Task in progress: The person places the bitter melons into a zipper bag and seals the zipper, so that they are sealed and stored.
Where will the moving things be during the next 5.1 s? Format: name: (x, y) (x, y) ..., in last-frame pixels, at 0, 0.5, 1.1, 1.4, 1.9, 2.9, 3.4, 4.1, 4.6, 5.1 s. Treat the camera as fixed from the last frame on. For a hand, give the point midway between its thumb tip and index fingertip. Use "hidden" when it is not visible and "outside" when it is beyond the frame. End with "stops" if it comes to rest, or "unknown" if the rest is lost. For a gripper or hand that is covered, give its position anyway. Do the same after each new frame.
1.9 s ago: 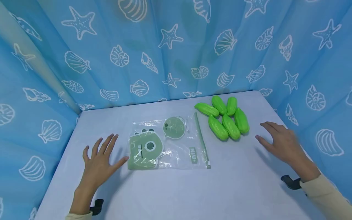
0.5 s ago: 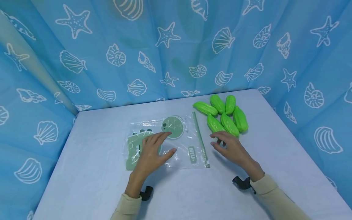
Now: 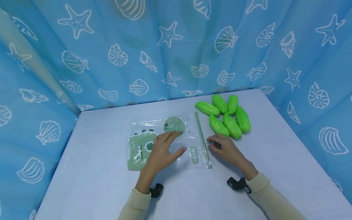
clear zipper bag with green dinosaur print: (169, 143) (169, 143) (169, 142) (164, 142) (164, 142) (163, 141) (162, 141) (161, 138) stops
left hand: (186, 139) (190, 140) (191, 140) (194, 137) (200, 135) (192, 135) (185, 132) stops
right hand: (209, 142) (207, 142) (202, 139) (197, 138) (200, 138) (195, 139) (195, 139) (196, 133) (216, 121) (218, 124)

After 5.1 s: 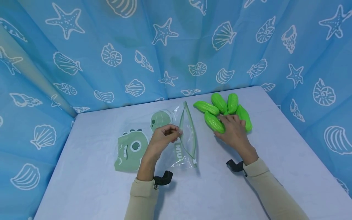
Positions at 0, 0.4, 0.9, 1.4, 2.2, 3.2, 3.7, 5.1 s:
green bitter melon: (215, 122) (215, 121) (210, 120) (201, 127) (190, 130) (179, 130) (178, 139) (178, 139)
right hand: (217, 124) (219, 123) (216, 122) (207, 129) (195, 130) (184, 127) (199, 117) (230, 117)

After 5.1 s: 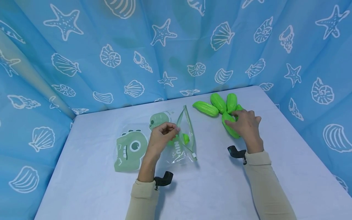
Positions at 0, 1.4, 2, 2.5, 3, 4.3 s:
green bitter melon: (230, 125) (219, 116) (205, 121) (199, 124) (192, 129) (188, 132)
right hand: (230, 117) (220, 116) (207, 121) (202, 123) (193, 126) (201, 130)

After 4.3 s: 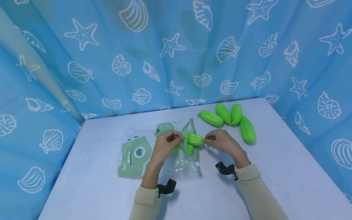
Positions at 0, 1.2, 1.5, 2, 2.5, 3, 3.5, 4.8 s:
green bitter melon: (193, 139) (184, 142) stops
green bitter melon: (247, 130) (247, 130) (247, 130) (247, 129) (249, 129) (256, 128) (252, 115) (210, 128)
right hand: (206, 138) (244, 120) (250, 125) (248, 132) (252, 136) (259, 131) (258, 120) (221, 129)

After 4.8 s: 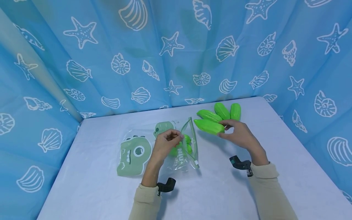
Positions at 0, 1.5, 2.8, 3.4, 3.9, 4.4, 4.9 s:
green bitter melon: (210, 126) (192, 131) (177, 129) stops
right hand: (220, 128) (202, 131) (192, 132) (221, 116) (237, 115) (239, 117) (246, 116)

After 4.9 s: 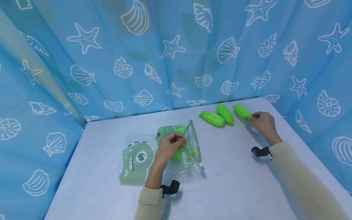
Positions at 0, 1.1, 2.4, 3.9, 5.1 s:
green bitter melon: (243, 112) (211, 133) (190, 139) (185, 140) (185, 140)
green bitter melon: (212, 119) (212, 119) (212, 119) (212, 118) (207, 137)
right hand: (248, 117) (221, 135) (193, 138) (219, 120) (217, 138)

